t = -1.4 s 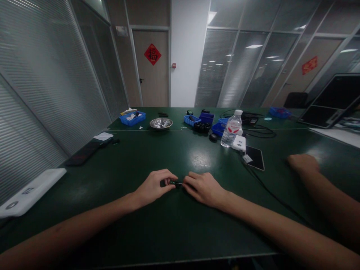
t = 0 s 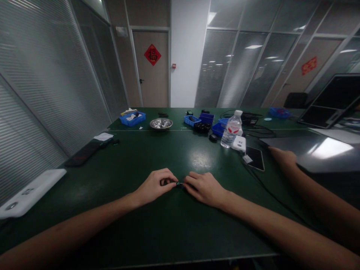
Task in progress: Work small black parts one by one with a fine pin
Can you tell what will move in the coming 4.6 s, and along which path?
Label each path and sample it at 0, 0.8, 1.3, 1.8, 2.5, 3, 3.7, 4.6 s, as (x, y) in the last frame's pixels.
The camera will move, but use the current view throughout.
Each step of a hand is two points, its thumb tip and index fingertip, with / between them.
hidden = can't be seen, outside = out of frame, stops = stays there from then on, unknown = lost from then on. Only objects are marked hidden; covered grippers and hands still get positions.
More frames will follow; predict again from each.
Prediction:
small black part: (176, 184) (176, 186) (176, 185) (143, 169) (113, 154) (115, 153) hidden hidden
left hand: (176, 185)/(178, 184) (176, 191)/(181, 189) (177, 187)/(180, 186) (132, 161)/(134, 158) (109, 152)/(108, 151) (111, 153)/(113, 149) (109, 156)/(109, 153) (108, 156)/(108, 153)

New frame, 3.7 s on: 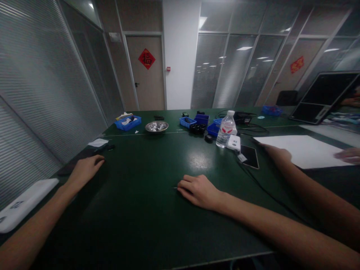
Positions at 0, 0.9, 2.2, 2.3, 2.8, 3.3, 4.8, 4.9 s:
small black part: hidden hidden hidden hidden hidden (121, 161) (173, 186) (173, 186)
left hand: (104, 162)/(104, 159) (102, 162)/(103, 159) (101, 161)/(102, 159) (101, 162)/(102, 160) (102, 162)/(104, 160) (124, 165)/(125, 160) (171, 188)/(175, 185) (171, 187)/(175, 184)

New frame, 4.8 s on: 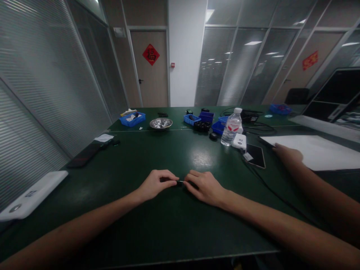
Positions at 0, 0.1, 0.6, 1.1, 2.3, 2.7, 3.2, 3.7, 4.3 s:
small black part: (178, 182) (178, 182) (178, 185) (177, 182) (178, 186) (144, 166) (100, 157) stops
left hand: (176, 184)/(180, 181) (176, 183)/(180, 180) (178, 187)/(183, 185) (179, 189)/(185, 183) (177, 192)/(182, 185) (140, 171)/(144, 165) (98, 160)/(99, 154) (93, 155)/(94, 152) (94, 152)/(95, 151)

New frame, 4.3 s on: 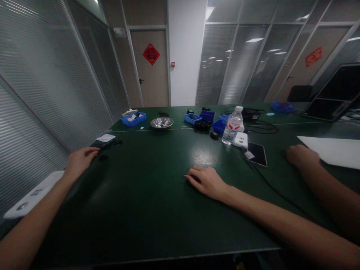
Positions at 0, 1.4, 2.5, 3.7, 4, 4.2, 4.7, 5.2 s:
left hand: (96, 152)/(98, 151) (102, 155)/(101, 154) (101, 157)/(101, 157) (103, 158)/(106, 158) (103, 157)/(105, 157) (104, 157)/(103, 158) (103, 157)/(103, 158) (109, 159)/(109, 159)

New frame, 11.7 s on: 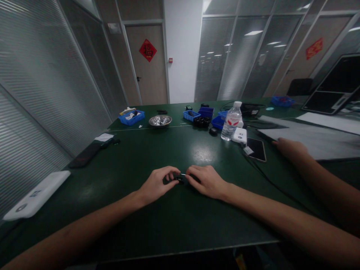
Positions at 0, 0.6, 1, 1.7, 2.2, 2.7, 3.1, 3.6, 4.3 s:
small black part: (179, 177) (180, 177) (179, 177) (176, 175) (175, 174) (180, 178) (164, 171) (134, 164) (106, 158)
left hand: (177, 184)/(181, 175) (178, 185)/(182, 174) (176, 179)/(181, 175) (175, 176)/(179, 174) (175, 176)/(177, 171) (180, 183)/(181, 178) (162, 172)/(163, 169) unknown

